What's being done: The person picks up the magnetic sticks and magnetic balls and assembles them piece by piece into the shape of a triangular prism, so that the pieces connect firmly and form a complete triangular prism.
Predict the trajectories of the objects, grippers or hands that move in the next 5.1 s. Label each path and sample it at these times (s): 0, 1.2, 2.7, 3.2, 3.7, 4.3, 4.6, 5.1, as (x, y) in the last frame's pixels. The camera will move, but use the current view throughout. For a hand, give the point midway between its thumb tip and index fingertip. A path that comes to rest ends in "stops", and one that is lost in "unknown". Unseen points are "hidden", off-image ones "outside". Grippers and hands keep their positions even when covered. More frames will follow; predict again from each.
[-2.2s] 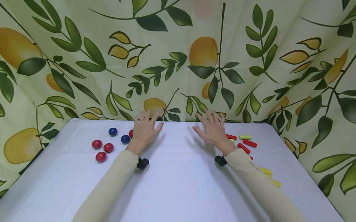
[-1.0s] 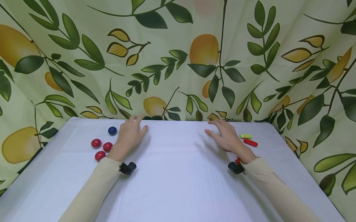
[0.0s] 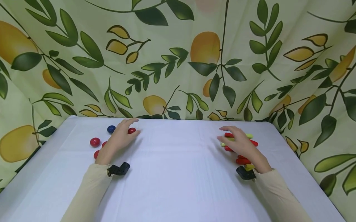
red magnetic ball: (132, 131) (132, 131) (143, 131) (150, 134) (157, 139) (162, 145) (163, 148) (169, 152)
short red magnetic stick: (230, 149) (230, 149) (230, 146) (225, 146) (220, 149) (214, 152) (211, 153) (206, 157)
left hand: (139, 126) (135, 134) (145, 131) (152, 135) (159, 140) (164, 146) (166, 149) (171, 154)
right hand: (222, 134) (231, 151) (231, 149) (226, 148) (220, 152) (214, 155) (211, 156) (206, 160)

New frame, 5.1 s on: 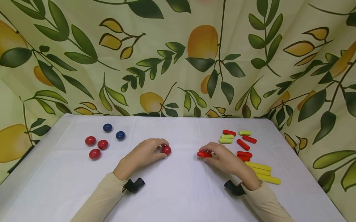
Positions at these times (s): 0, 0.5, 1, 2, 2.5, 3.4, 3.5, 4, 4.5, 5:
red magnetic ball: (166, 150) (171, 155) (176, 161) (179, 166) (181, 170) (185, 175) stops
short red magnetic stick: (204, 155) (200, 159) (195, 163) (192, 166) (191, 166) (188, 166) stops
left hand: (168, 153) (174, 158) (179, 164) (182, 169) (181, 173) (179, 167) (178, 164) (171, 154) (161, 145) (150, 139)
right hand: (204, 158) (199, 162) (195, 166) (191, 169) (192, 169) (187, 172) stops

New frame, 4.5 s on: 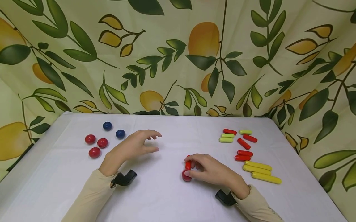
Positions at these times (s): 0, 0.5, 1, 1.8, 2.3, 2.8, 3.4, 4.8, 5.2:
short red magnetic stick: (188, 163) (187, 163) (186, 163) (186, 163) (186, 163) (184, 163) (183, 163) (179, 165) (178, 163)
blue magnetic ball: (120, 134) (120, 134) (120, 133) (120, 133) (126, 135) (138, 136) (151, 140) (169, 154) (169, 154)
left hand: (161, 144) (150, 137) (137, 133) (127, 135) (130, 137) (143, 137) (156, 141) (173, 156) (173, 157)

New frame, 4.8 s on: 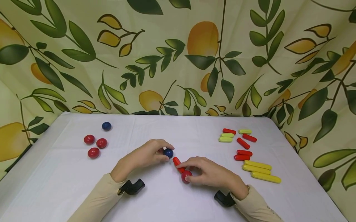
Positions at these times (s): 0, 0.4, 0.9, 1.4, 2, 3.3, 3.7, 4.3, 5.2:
red magnetic ball: (186, 177) (188, 172) (191, 164) (191, 162) (191, 161) (191, 159) (191, 158) (190, 154) (190, 153)
short red magnetic stick: (179, 165) (177, 163) (180, 161) (179, 162) (179, 161) (178, 160) (178, 160) stops
blue magnetic ball: (168, 154) (168, 154) (167, 158) (166, 161) stops
short lime-green magnetic stick: (225, 139) (225, 139) (225, 139) (225, 139) (225, 139) (220, 147) (211, 151) (206, 155) (197, 160)
left hand: (172, 156) (173, 157) (171, 161) (171, 164) stops
right hand: (183, 175) (185, 175) (190, 167) (195, 160) (210, 149) (219, 149) (211, 152) (207, 157) (197, 163)

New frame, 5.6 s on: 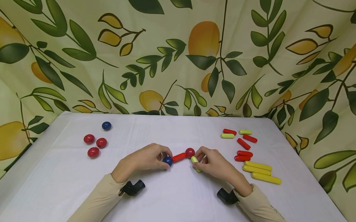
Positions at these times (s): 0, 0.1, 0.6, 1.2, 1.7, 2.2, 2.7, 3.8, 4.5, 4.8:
short lime-green magnetic stick: (196, 163) (196, 164) (193, 166) (192, 169) stops
left hand: (172, 166) (172, 165) (171, 164) (171, 160) (170, 158) (164, 150) (161, 145) (122, 138) (112, 141) (110, 142)

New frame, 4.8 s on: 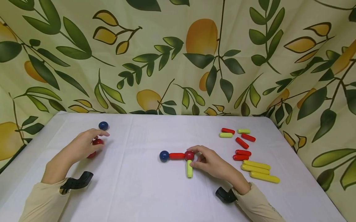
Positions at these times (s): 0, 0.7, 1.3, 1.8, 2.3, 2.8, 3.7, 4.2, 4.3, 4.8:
red magnetic ball: (190, 156) (190, 156) (190, 156) (189, 156) (190, 159) (191, 164) (190, 167) stops
blue magnetic ball: (164, 156) (164, 156) (164, 156) (164, 155) (166, 153) (168, 152) (169, 151) (168, 152) (169, 151) (170, 149)
short lime-green magnetic stick: (190, 169) (190, 169) (190, 169) (189, 170) (187, 172) (184, 176) (180, 177) (180, 178) (180, 178) (178, 175)
red magnetic ball: (98, 144) (110, 146) (119, 149) (125, 150) (137, 153) (148, 162) (160, 175) (162, 178) stops
left hand: (107, 143) (116, 149) (126, 152) (131, 153) (142, 156) (152, 165) (166, 180) (169, 182) stops
right hand: (190, 160) (190, 160) (191, 165) (189, 172) (189, 174) (187, 176) (185, 176) (182, 179) (182, 179) (182, 176)

